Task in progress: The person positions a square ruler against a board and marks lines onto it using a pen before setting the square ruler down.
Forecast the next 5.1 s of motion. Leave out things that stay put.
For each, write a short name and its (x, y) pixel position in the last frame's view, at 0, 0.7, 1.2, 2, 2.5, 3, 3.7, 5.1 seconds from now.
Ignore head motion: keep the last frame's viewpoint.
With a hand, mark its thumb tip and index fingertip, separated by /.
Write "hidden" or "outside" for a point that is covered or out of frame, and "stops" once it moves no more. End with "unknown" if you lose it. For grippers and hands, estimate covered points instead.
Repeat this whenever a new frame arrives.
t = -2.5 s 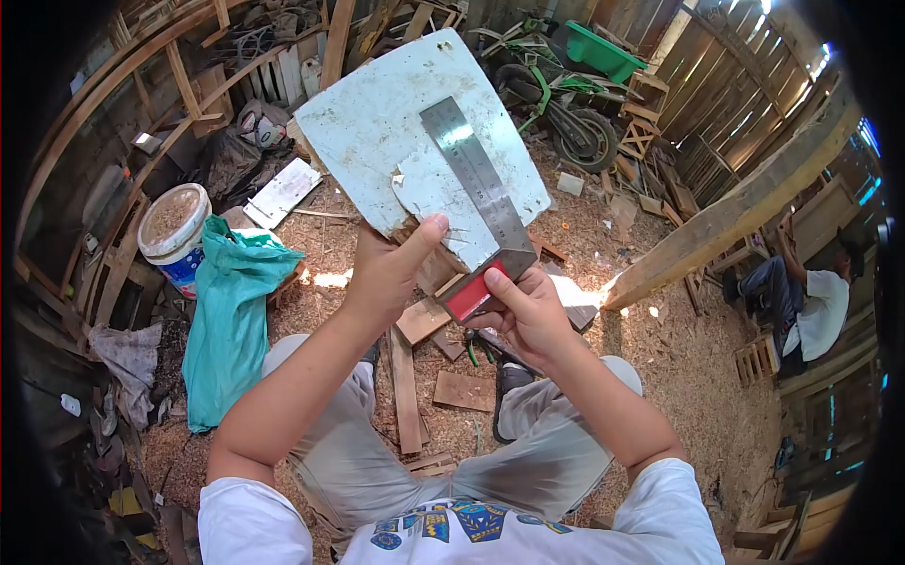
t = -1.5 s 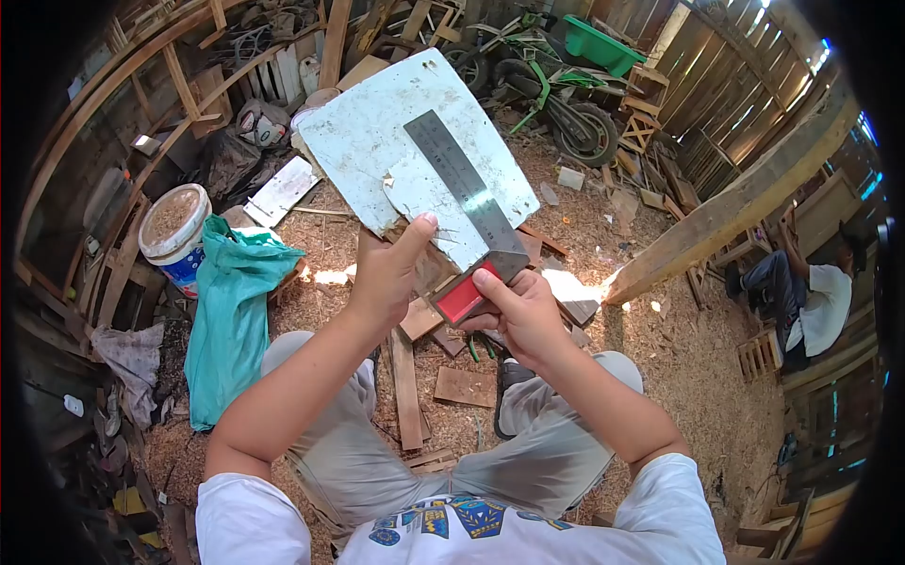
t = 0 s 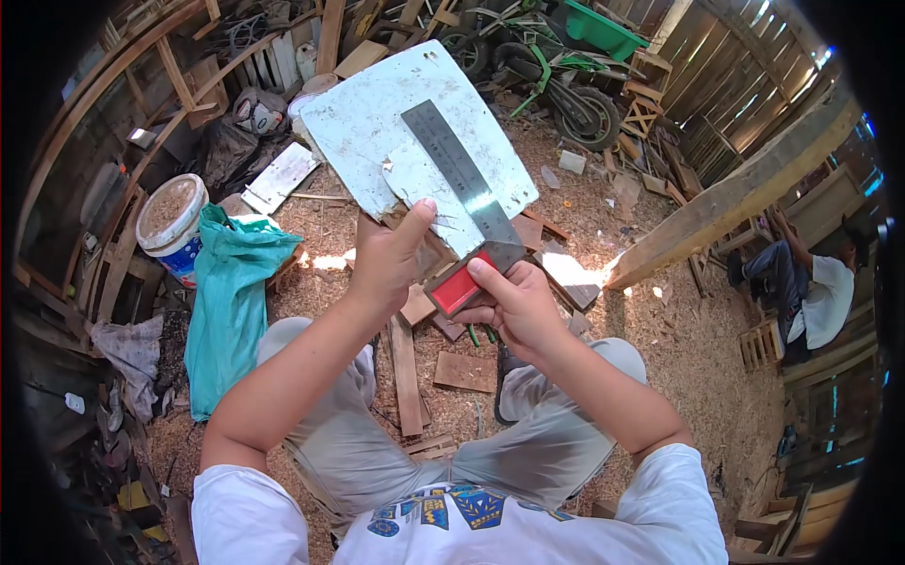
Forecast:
white wooden board: (420, 153) (438, 178) (445, 237) (448, 241) (448, 236) (443, 232) (437, 222) (431, 210)
metal square ruler with red handle: (468, 201) (476, 218) (468, 260) (469, 263) (465, 264) (465, 260) (470, 261) (474, 242)
left hand: (433, 200)/(420, 171) (433, 203)/(428, 178) (437, 241)/(449, 241) (434, 239)/(450, 247) (436, 248)/(449, 247) (432, 244)/(445, 242) (431, 237)/(441, 232) (439, 246)/(444, 232)
right hand: (478, 258)/(463, 259) (478, 263)/(495, 230) (489, 256)/(477, 272) (503, 250)/(474, 266) (495, 259)/(477, 273) (496, 256)/(477, 268) (488, 260)/(470, 273) (499, 255)/(487, 261)

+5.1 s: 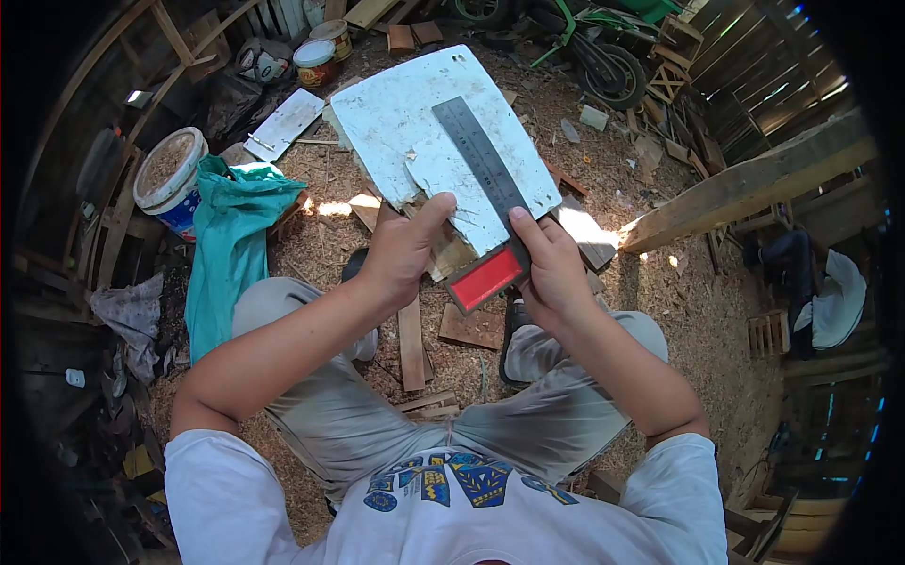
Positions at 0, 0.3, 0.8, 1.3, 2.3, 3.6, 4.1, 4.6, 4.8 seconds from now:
white wooden board: (443, 151) (445, 147) (445, 146) (449, 147) (458, 122) (417, 276) (446, 269) (354, 196) (326, 257)
metal square ruler with red handle: (491, 189) (495, 187) (492, 187) (490, 187) (509, 169) (467, 269) (476, 224) (325, 133) (277, 198)
left hand: (450, 192)/(456, 177) (454, 196)/(456, 178) (458, 192)/(452, 166) (458, 189)/(450, 164) (473, 190)/(464, 158) (443, 283)/(452, 224) (465, 248)/(444, 201) (333, 155)/(320, 137) (288, 223)/(267, 182)
right hand: (518, 206)/(504, 211) (522, 206)/(508, 205) (520, 205)/(507, 202) (518, 205)/(505, 200) (541, 193)/(529, 183) (488, 267)/(493, 235) (551, 189)/(560, 157) (504, 243)/(509, 213) (473, 248)/(475, 222)

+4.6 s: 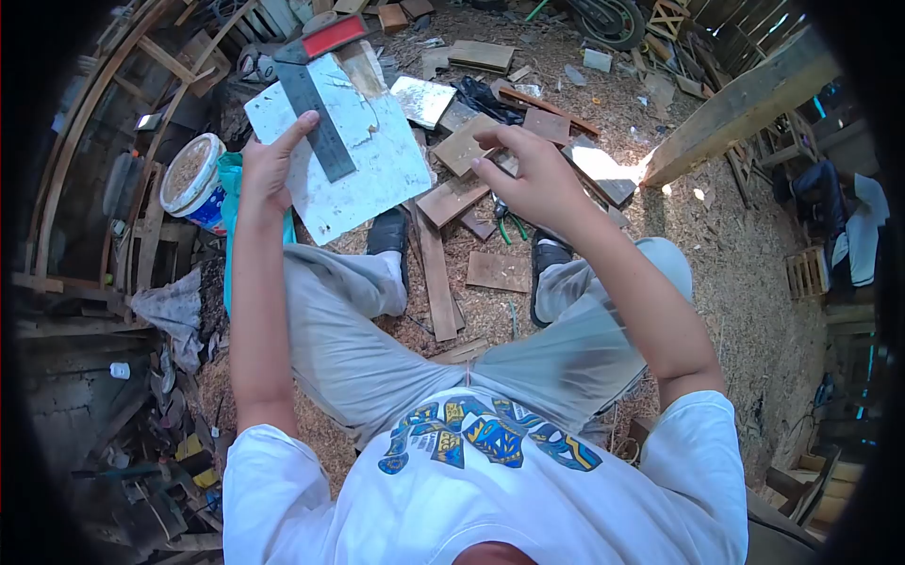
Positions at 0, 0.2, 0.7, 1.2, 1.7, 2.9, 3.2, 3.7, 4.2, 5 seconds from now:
white wooden board: (344, 147) (320, 197) (243, 236) (249, 261) (240, 269) (274, 221) (321, 200) (385, 225) (393, 219) (390, 228)
metal square ruler with red handle: (310, 100) (272, 155) (214, 213) (239, 245) (218, 256) (243, 194) (292, 161) (368, 174) (386, 168) (386, 175)
black pen: (420, 325) (420, 325) (420, 325) (417, 324) (414, 322) (446, 189) (467, 112) (416, 64) hidden hidden
left hand: (317, 115)/(308, 105) (281, 170)/(264, 146) (214, 222)/(197, 211) (237, 247)/(220, 238) (216, 259)/(203, 250) (245, 212)/(237, 191) (291, 180)/(288, 156) (368, 210)/(354, 177) (380, 198)/(369, 166) (376, 202)/(375, 172)
right hand: (478, 160)/(483, 135) (454, 171)/(455, 150) (404, 264)/(406, 250) (416, 323)/(416, 321) (422, 336)/(421, 330) (422, 169)/(422, 161) (459, 92)/(448, 88) (424, 86)/(415, 76) (428, 97)/(420, 87) (411, 109)/(409, 91)

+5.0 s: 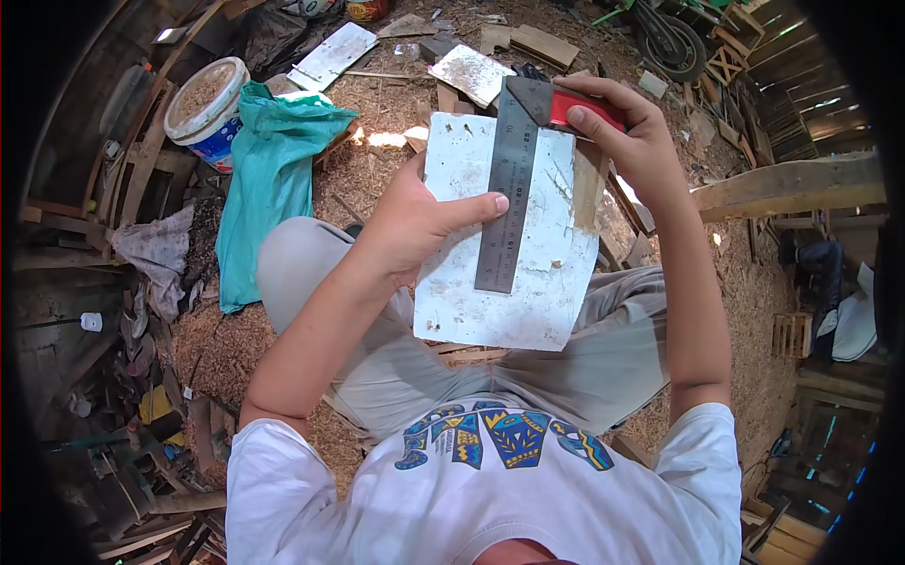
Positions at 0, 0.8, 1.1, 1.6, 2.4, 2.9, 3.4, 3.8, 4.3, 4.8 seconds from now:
white wooden board: (506, 233) (513, 239) (516, 241) (515, 240) (512, 240) (505, 212) (508, 209) (513, 215) stops
metal square ruler with red handle: (515, 169) (517, 177) (519, 179) (518, 179) (516, 180) (499, 147) (502, 144) (512, 151) stops
black pen: hidden hidden hidden hidden hidden (657, 100) (677, 126) (613, 143) (603, 145) (598, 148)
left hand: (504, 201)/(494, 158) (511, 205)/(501, 164) (514, 207)/(501, 166) (512, 207)/(499, 163) (511, 210)/(497, 161) (499, 174)/(491, 140) (503, 174)/(487, 130) (507, 185)/(490, 140) stops
right hand: (570, 108)/(562, 83) (569, 113)/(560, 91) (571, 114)/(561, 92) (569, 116)/(559, 93) (564, 114)/(557, 94) (669, 74)/(666, 48) (625, 98)/(600, 76) (574, 133)/(571, 120) (561, 137)/(570, 122) (555, 137)/(566, 123)

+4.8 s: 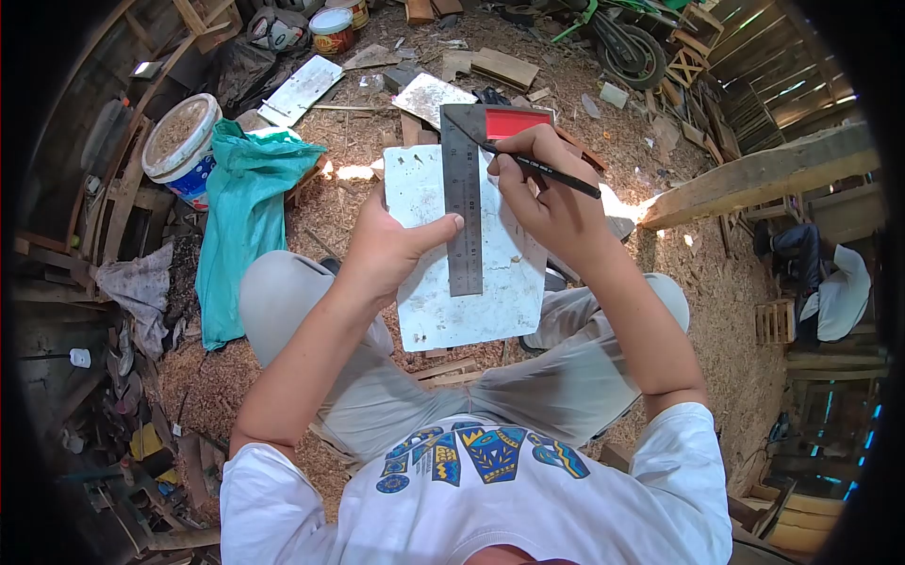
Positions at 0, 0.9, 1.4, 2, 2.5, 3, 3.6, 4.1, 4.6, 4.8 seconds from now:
white wooden board: (467, 244) (466, 246) (468, 250) (467, 253) (443, 225) (434, 223) (435, 226) (437, 228) (448, 235) (463, 249)
metal square ruler with red handle: (465, 185) (464, 185) (470, 191) (469, 195) (437, 169) (421, 166) (419, 167) (422, 170) (434, 176) (456, 190)
black pen: (542, 169) (541, 183) (551, 172) (553, 163) (518, 233) (510, 260) (511, 255) (508, 252) (556, 172) (563, 149)
left hand: (460, 217)/(442, 175) (459, 217)/(440, 177) (465, 227)/(441, 179) (462, 227)/(439, 183) (435, 201)/(417, 164) (421, 191)/(411, 159) (421, 192)/(411, 163) (422, 193)/(415, 166) (437, 203)/(426, 169) (454, 220)/(446, 181)
right hand: (500, 163)/(510, 149) (500, 176)/(511, 167) (509, 172)/(522, 161) (513, 170)/(518, 169) (483, 245)/(486, 235) (480, 263)/(482, 251) (477, 263)/(481, 252) (476, 262)/(482, 250) (522, 158)/(518, 144) (529, 140)/(538, 111)

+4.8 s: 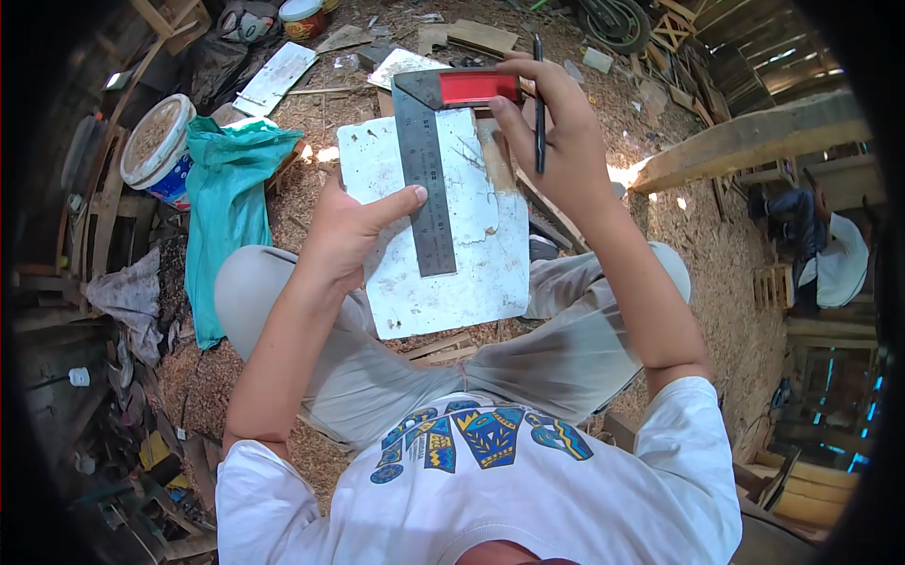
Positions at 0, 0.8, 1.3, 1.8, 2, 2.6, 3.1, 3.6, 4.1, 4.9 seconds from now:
white wooden board: (438, 220) (451, 234) (449, 232) (445, 228) (447, 229) (449, 232) (447, 231) stops
metal square ruler with red handle: (426, 158) (444, 173) (441, 170) (438, 166) (441, 168) (444, 171) (440, 170) stops
black pen: (539, 106) (540, 123) (542, 110) (544, 136) (534, 133) (528, 132) (522, 150) (516, 164) (544, 145) (537, 140)
left hand: (426, 190)/(416, 150) (442, 203)/(428, 164) (437, 200)/(423, 164) (434, 198)/(418, 154) (434, 201)/(419, 156) (439, 202)/(423, 156) (437, 200)/(425, 160) stops
right hand: (501, 99)/(508, 68) (494, 112)/(499, 82) (504, 100)/(510, 70) (500, 126)/(490, 111) (490, 133)/(489, 122) (482, 138)/(489, 123) (479, 153)/(484, 139) (473, 168)/(476, 155) (496, 142)/(494, 127) (487, 139)/(490, 128)

